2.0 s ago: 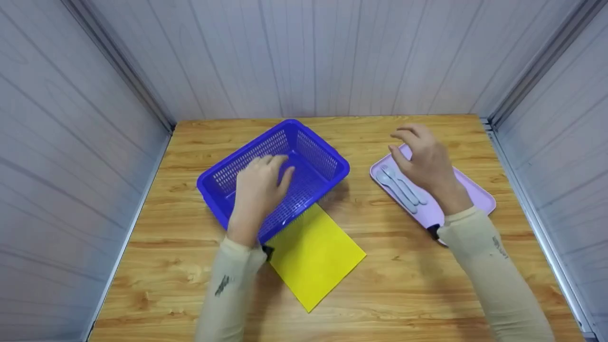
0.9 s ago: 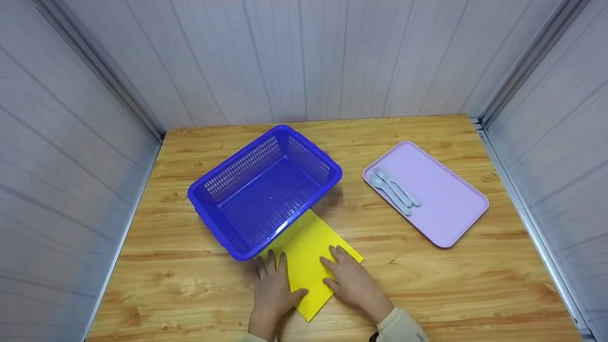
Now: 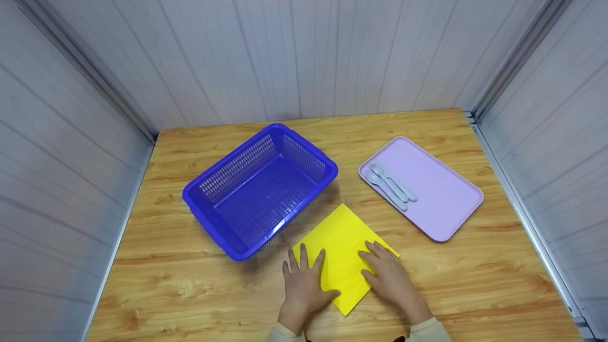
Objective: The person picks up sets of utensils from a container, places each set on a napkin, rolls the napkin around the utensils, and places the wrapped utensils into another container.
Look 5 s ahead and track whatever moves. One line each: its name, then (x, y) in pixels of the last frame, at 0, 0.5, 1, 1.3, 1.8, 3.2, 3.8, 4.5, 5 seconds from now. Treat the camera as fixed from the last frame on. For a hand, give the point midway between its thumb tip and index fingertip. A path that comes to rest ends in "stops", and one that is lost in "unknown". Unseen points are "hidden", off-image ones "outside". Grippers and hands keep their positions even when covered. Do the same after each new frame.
yellow napkin: (344, 257) (350, 249) (349, 241) stops
pale blue plastic spoon: (385, 190) (385, 190) (385, 190) (385, 190) (382, 188) (368, 202) (340, 226) (336, 229) (335, 231)
left hand: (329, 269) (335, 262) (335, 253) unknown
right hand: (357, 260) (364, 249) (364, 235) (379, 198) (376, 189) (362, 204) (335, 227) (329, 229) (334, 217)

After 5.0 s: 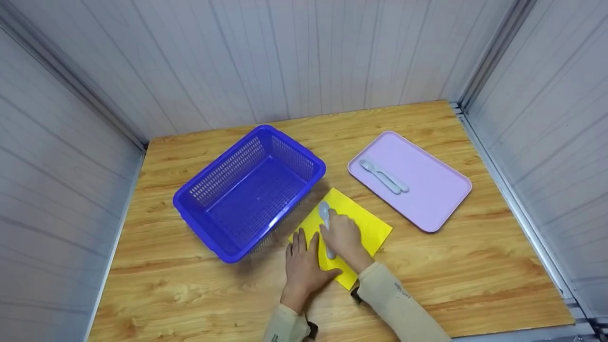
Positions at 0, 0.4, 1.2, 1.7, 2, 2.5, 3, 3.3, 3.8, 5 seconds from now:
pale blue plastic fork: (381, 177) (381, 177) (374, 172) (377, 175) (377, 176) (357, 194) (345, 217) (343, 218) (340, 224) (337, 225)
right hand: (325, 215) (369, 180) (375, 175) (377, 177) (375, 174) (353, 195) (339, 215) (339, 216) (335, 222) (331, 225)

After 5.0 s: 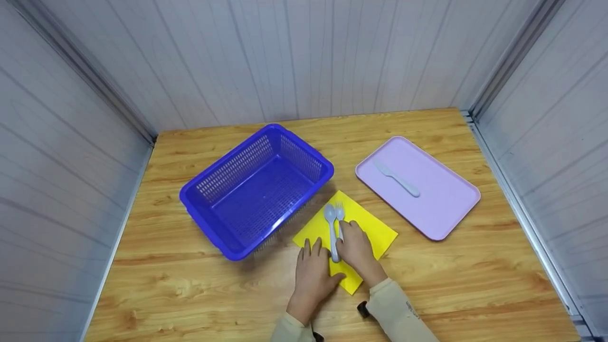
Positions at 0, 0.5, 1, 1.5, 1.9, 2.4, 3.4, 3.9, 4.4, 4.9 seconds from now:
pale blue plastic knife: (396, 179) (396, 179) (394, 176) (399, 177) (398, 176) (398, 183) (353, 221) (354, 224) stops
left hand: (333, 264) (334, 261) (328, 258) (329, 258) (326, 253) unknown
right hand: (336, 228) (337, 228) (389, 182) (404, 180) (399, 182) (396, 183) (350, 225) (348, 230) (348, 227) (351, 236)

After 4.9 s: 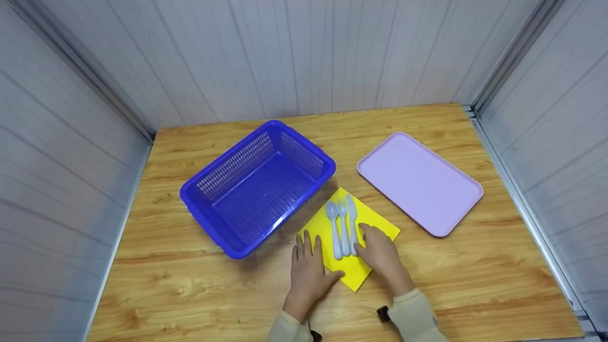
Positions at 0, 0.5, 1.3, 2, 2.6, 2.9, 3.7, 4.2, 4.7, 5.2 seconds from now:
yellow napkin: (348, 238) (348, 238) (347, 233) (347, 231) (347, 230) (347, 230) (346, 229) (341, 229) (332, 229) (331, 229)
left hand: (328, 251) (334, 261) (341, 263) (332, 245) (356, 265) stops
right hand: (353, 232) (360, 275) (359, 255) (362, 249) (362, 248) (361, 248) (366, 238) (371, 229) (349, 240) (338, 240)

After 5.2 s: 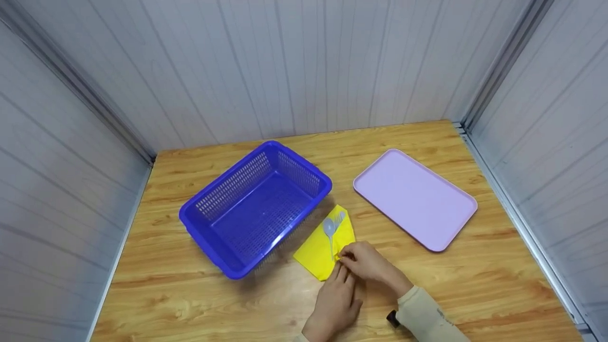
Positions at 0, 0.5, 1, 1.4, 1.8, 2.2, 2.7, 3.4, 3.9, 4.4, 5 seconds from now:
left hand: (355, 280) (351, 278) (347, 271) (335, 269) (340, 266) (342, 269) (339, 267) (307, 249) (309, 247) (313, 261) (337, 253)
right hand: (337, 258) (338, 260) (333, 263) (333, 259) (334, 257) (333, 254) (328, 250) (328, 250) (327, 251) (327, 250) (334, 240)

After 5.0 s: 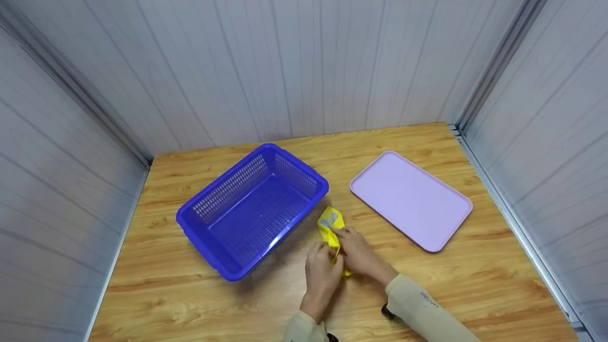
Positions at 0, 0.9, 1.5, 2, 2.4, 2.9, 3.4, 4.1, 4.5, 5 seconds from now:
left hand: (334, 254) (344, 247) (348, 245) (342, 245) (344, 249) (349, 250) (348, 250) (345, 248) (338, 246) (335, 239)
right hand: (331, 241) (344, 247) (342, 240) (343, 241) (346, 241) (347, 240) (347, 240) (346, 242) (342, 250) (342, 249)

